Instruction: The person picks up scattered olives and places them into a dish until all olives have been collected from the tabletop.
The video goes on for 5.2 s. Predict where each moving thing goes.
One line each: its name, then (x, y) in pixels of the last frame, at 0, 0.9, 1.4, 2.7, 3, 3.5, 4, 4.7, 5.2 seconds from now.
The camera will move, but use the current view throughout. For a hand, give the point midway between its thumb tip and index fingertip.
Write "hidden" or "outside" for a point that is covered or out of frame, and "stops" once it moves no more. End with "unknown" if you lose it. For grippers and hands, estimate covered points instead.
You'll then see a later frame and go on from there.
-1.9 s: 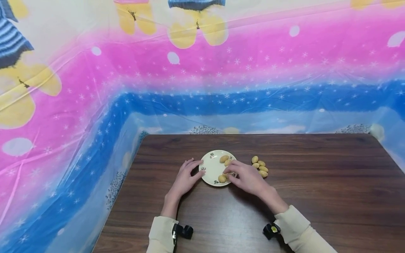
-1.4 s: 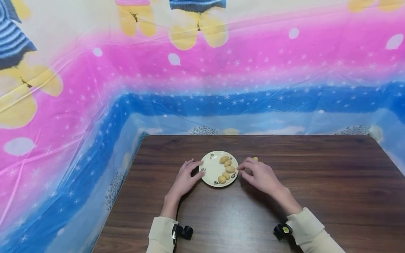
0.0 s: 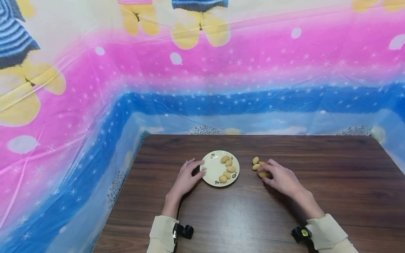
yellow-green olive: (262, 174) (250, 172) (241, 170) (223, 164) stops
right hand: (253, 173) (242, 170) (233, 168) (216, 163) (215, 163) (219, 163) (232, 164) (246, 164) (249, 165)

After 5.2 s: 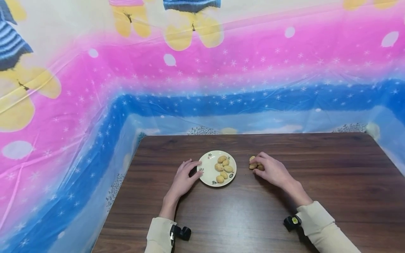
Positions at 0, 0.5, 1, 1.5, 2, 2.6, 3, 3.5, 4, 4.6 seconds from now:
yellow-green olive: (252, 166) (250, 167) (242, 167) (230, 168) (221, 169) (216, 171) stops
right hand: (246, 165) (242, 166) (235, 165) (225, 167) (215, 168) (210, 169) (213, 168) (228, 166) (242, 166) (253, 166)

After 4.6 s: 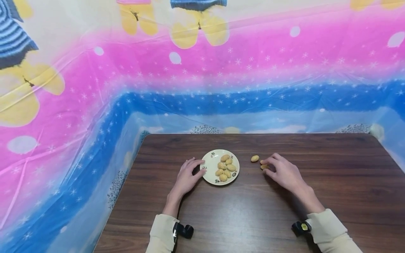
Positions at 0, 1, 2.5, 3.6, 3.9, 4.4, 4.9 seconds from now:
yellow-green olive: (264, 167) (260, 166) (223, 159) (217, 160) stops
right hand: (256, 166) (253, 164) (218, 157) (221, 157) (230, 157) (243, 157) (247, 158)

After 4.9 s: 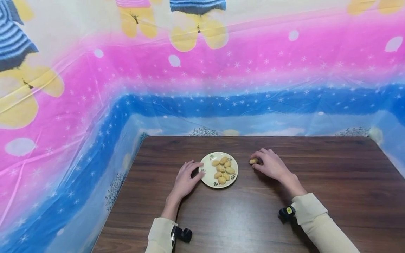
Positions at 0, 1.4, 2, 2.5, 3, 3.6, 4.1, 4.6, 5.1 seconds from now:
yellow-green olive: (253, 162) (237, 162) (225, 165) (215, 167) (211, 168) stops
right hand: (246, 160) (230, 161) (220, 163) (210, 166) (206, 166) (215, 164) (227, 163) (241, 163) (254, 164)

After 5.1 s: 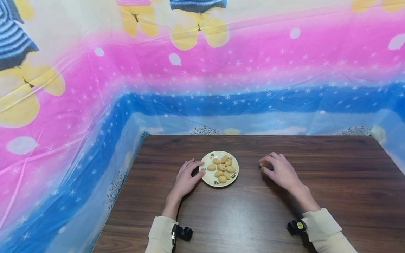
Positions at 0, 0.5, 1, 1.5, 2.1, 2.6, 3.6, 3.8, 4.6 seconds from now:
yellow-green olive: (263, 164) (263, 165) (263, 164) (257, 164) (241, 165) (229, 168) (212, 173) (211, 175) (211, 176)
right hand: (255, 163) (257, 163) (258, 162) (251, 162) (236, 164) (224, 166) (208, 171) (208, 172) (228, 165)

